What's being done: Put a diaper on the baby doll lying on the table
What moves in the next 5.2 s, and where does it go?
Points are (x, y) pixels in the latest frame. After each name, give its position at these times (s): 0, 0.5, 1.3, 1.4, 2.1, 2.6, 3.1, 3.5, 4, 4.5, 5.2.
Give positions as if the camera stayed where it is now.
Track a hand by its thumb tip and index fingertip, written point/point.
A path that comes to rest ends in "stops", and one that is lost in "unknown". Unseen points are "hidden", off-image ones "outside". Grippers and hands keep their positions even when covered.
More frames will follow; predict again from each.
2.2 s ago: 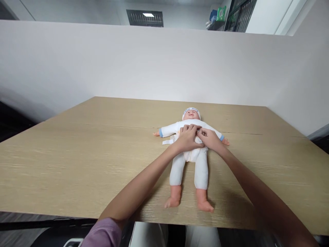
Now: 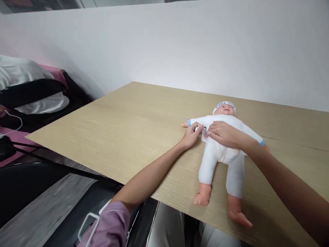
left hand: (204, 124)/(200, 132) (207, 126)/(202, 132) (214, 136)/(211, 128) (214, 137)/(211, 129) (215, 142)/(223, 131) (216, 153)/(220, 142) (222, 158)/(213, 160) (220, 159)/(212, 158) (221, 155)/(217, 155) (220, 156)/(215, 154) (221, 153)/(214, 149)
right hand: (208, 134)/(208, 141) (208, 130)/(216, 131) (215, 129)/(218, 134) (216, 129)/(219, 133) (240, 145)/(237, 133) (235, 159)/(227, 147) (230, 161)/(231, 167) (225, 165)/(226, 165) (225, 165)/(224, 159) (224, 164)/(227, 161) (225, 160)/(230, 161)

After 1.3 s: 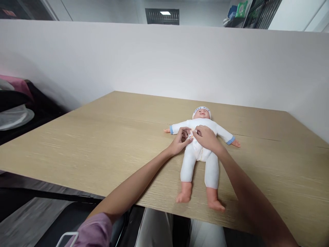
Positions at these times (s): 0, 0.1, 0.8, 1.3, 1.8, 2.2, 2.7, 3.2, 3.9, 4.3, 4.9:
left hand: (193, 139)/(191, 131) (193, 139)/(191, 132) (193, 143)/(200, 133) (194, 153)/(198, 143) (200, 157)/(193, 160) (200, 158)/(192, 158) (200, 155)/(197, 155) (199, 155)/(195, 154) (200, 153)/(194, 150) (199, 149)/(195, 150) (199, 146)/(193, 151)
right hand: (195, 132)/(197, 136) (196, 132)/(198, 135) (213, 144)/(210, 134) (209, 156)/(203, 147) (207, 158)/(209, 164) (205, 163)/(205, 163) (204, 163)/(203, 158) (203, 162)/(206, 159) (205, 158)/(208, 159) (207, 157)/(208, 158) (209, 151)/(213, 152)

